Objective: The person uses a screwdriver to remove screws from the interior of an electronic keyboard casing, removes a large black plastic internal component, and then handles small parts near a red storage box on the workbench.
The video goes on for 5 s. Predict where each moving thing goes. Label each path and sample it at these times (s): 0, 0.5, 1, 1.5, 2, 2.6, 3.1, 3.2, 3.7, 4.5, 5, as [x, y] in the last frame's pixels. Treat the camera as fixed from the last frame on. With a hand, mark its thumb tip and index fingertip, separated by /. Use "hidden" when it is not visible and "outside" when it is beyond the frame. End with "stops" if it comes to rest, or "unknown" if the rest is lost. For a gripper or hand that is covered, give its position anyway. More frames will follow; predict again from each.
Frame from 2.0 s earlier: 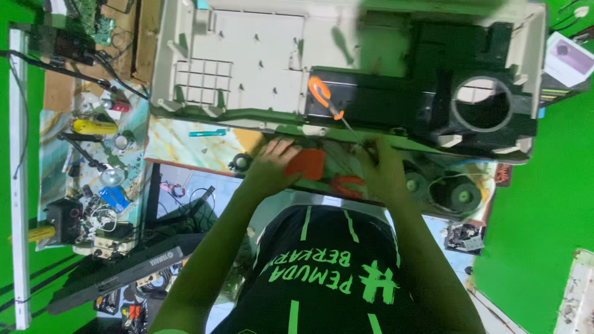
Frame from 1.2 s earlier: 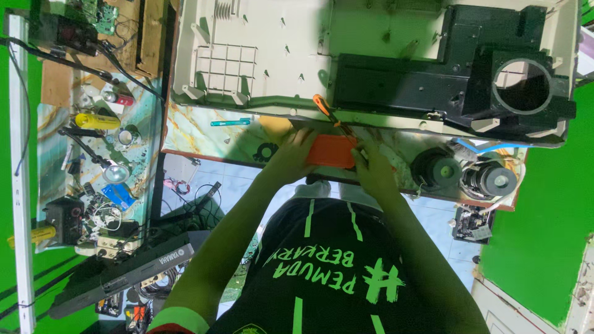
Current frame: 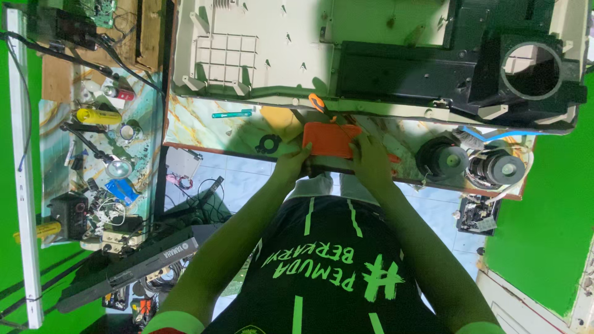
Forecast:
orange and black screwdriver: [327, 112] [334, 113] [310, 115] [279, 76] [351, 142] [348, 140] [346, 142] [347, 142] [344, 139] [332, 124] [335, 124]
left hand: [309, 146]/[309, 158] [309, 142]/[295, 137] [339, 141]/[342, 126] [292, 93]/[298, 112] [337, 159]/[340, 128] [330, 158]/[331, 120] [330, 159]/[334, 120] [329, 160]/[333, 120] [333, 145]/[326, 120] [323, 130]/[314, 124] [320, 130]/[313, 125]
right hand: [352, 146]/[357, 143] [359, 148]/[362, 141] [342, 150]/[346, 145] [355, 155]/[358, 149] [367, 163]/[362, 167] [354, 163]/[352, 162] [354, 157]/[346, 164] [350, 156]/[344, 162] [351, 154]/[349, 167] [351, 126]/[355, 127] [344, 125]/[347, 121]

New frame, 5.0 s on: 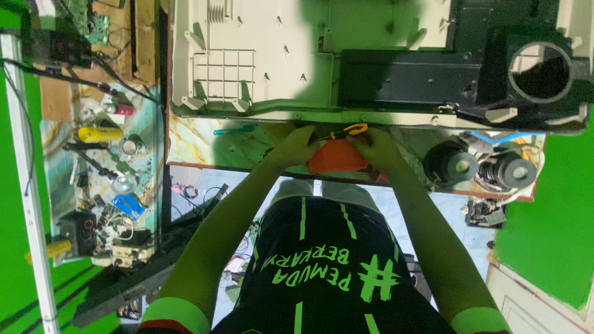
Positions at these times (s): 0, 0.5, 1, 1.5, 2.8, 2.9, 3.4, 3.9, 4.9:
orange and black screwdriver: [339, 135] [337, 129] [320, 131] [287, 136] [296, 136] [299, 137] [293, 133] [292, 132] [285, 119]
black storage box with red-orange lid: [338, 156] [338, 155] [336, 155] [336, 156] [331, 158] [331, 160] [323, 157] [318, 159] [307, 154]
left hand: [324, 142]/[317, 136] [325, 143]/[317, 139] [307, 145]/[310, 138] [297, 147]/[286, 161] [321, 167]/[304, 143] [319, 167]/[311, 146] [311, 164]/[308, 146] [305, 160]/[304, 146] [297, 151]/[295, 136]
right hand: [349, 138]/[351, 132] [349, 142]/[355, 136] [361, 147]/[358, 138] [347, 161]/[338, 152] [336, 172]/[343, 146] [336, 174]/[343, 146] [348, 170]/[343, 151] [351, 173]/[346, 163] [352, 172]/[329, 149]

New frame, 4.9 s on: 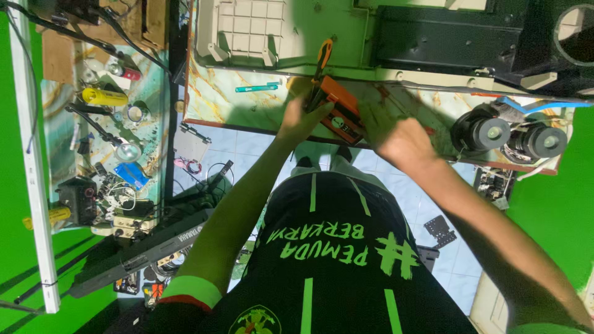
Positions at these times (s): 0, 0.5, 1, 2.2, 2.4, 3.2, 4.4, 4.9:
orange and black screwdriver: [318, 73] [313, 77] [333, 64] [325, 73] [326, 69] [307, 68] [322, 76] [323, 81]
black storage box with red-orange lid: [340, 110] [339, 124] [331, 112] [342, 107] [337, 106] [349, 91] [351, 105] [348, 108]
left hand: [329, 108]/[326, 94] [312, 102]/[325, 90] [346, 112]/[355, 93] [318, 94]/[347, 86] [314, 87]/[345, 85] [320, 95]/[343, 82] [320, 100]/[349, 90] [326, 104]/[348, 98]
right hand: [387, 130]/[364, 105] [359, 131]/[352, 114] [369, 105]/[372, 83] [358, 128]/[371, 105] [361, 134]/[366, 107] [371, 123]/[383, 99] [355, 124]/[374, 75] [360, 122]/[373, 80]

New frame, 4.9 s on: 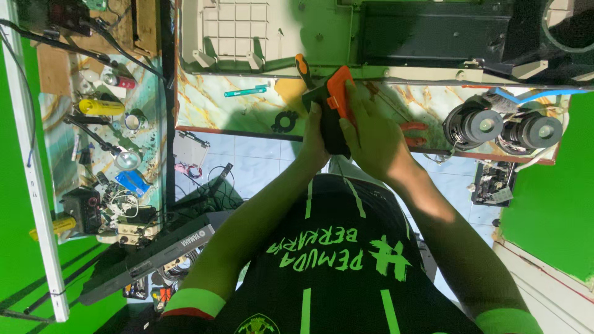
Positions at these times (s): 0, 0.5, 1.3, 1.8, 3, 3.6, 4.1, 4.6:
orange and black screwdriver: [308, 82] [310, 76] [318, 70] [307, 77] [310, 76] [304, 85] [303, 88] [309, 94]
black storage box with red-orange lid: [333, 108] [336, 104] [346, 105] [342, 113] stops
left hand: [312, 105]/[335, 97] [328, 103]/[335, 97] [324, 105]/[342, 103] [322, 97]/[334, 84] [324, 99]/[339, 92] [326, 100]/[334, 95] [333, 101]/[337, 96] [338, 105]/[338, 99]
right hand: [344, 123]/[355, 79] [341, 118]/[358, 74] [345, 120]/[368, 65] [341, 126]/[363, 77] [342, 133]/[372, 91] [344, 116]/[359, 88] [352, 113]/[359, 78] [351, 114]/[364, 90]

